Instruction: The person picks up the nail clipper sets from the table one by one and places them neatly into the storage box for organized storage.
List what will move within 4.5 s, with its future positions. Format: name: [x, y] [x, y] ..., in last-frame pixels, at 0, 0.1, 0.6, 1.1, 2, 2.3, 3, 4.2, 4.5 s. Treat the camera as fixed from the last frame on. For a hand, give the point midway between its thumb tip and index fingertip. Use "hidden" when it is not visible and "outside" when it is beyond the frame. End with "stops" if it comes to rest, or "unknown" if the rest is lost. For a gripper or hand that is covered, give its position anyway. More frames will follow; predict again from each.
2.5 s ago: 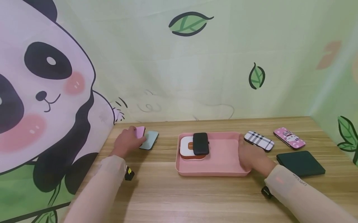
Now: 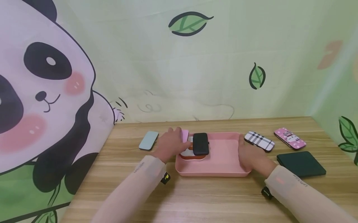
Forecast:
plain pink nail clipper case: [185, 136] [185, 136] [187, 138] [188, 139] [188, 142] [187, 143] stops
left hand: [183, 138] [183, 138] [184, 139] [186, 139] [185, 142] [185, 145] [185, 146] [183, 145] [181, 144]

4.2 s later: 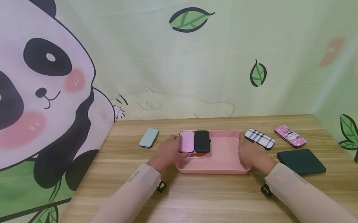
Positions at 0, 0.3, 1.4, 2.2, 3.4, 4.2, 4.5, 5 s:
light blue nail clipper case: [149, 138] [149, 138] [149, 138] [151, 135] [151, 136] [153, 136] [154, 134] [157, 133]
left hand: [183, 143] [181, 142] [157, 134] [151, 136] [149, 137] [152, 135] [153, 134] [156, 133]

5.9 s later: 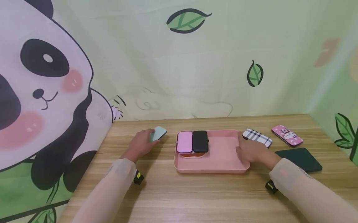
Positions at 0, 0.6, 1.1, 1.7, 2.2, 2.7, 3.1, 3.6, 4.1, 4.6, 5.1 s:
light blue nail clipper case: [158, 133] [161, 132] [177, 131] [198, 138] [216, 144] [224, 149] [227, 153] [230, 158] [232, 160] stops
left hand: [156, 133] [161, 132] [175, 132] [193, 139] [209, 144] [217, 149] [219, 151] [223, 157] stops

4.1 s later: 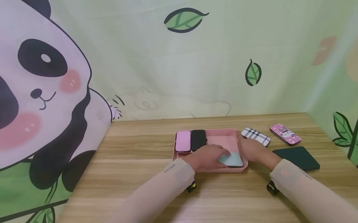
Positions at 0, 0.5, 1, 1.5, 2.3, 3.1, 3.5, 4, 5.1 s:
left hand: [222, 157] [223, 158] [223, 158] [223, 159] [219, 150] [203, 133] [192, 125] [181, 121] [178, 126]
right hand: [230, 134] [230, 135] [230, 135] [230, 135] [230, 135] [230, 135] [230, 135] [230, 135] [228, 117]

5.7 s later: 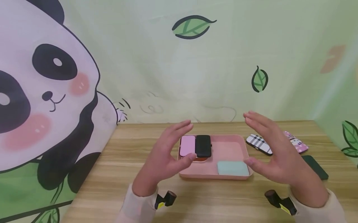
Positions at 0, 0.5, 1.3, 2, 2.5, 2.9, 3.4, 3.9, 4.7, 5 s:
left hand: [191, 138] [192, 141] [186, 128] [183, 132] [182, 144] stops
right hand: [239, 137] [239, 135] [240, 131] [237, 132] [237, 133] [235, 133] [234, 134] [232, 134] [234, 130] [248, 128]

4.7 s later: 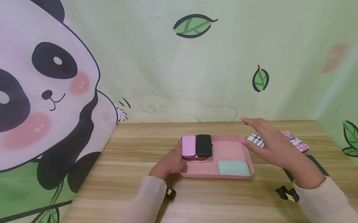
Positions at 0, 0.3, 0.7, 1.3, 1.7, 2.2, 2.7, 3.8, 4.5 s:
large dark green nail clipper case: [313, 165] [313, 165] [313, 165] [313, 165] [298, 171] [297, 171] [296, 169] [286, 158] [258, 148]
right hand: [235, 129] [250, 127] [267, 132] [277, 158] [282, 169] [282, 166] [282, 165] [270, 153] [247, 144]

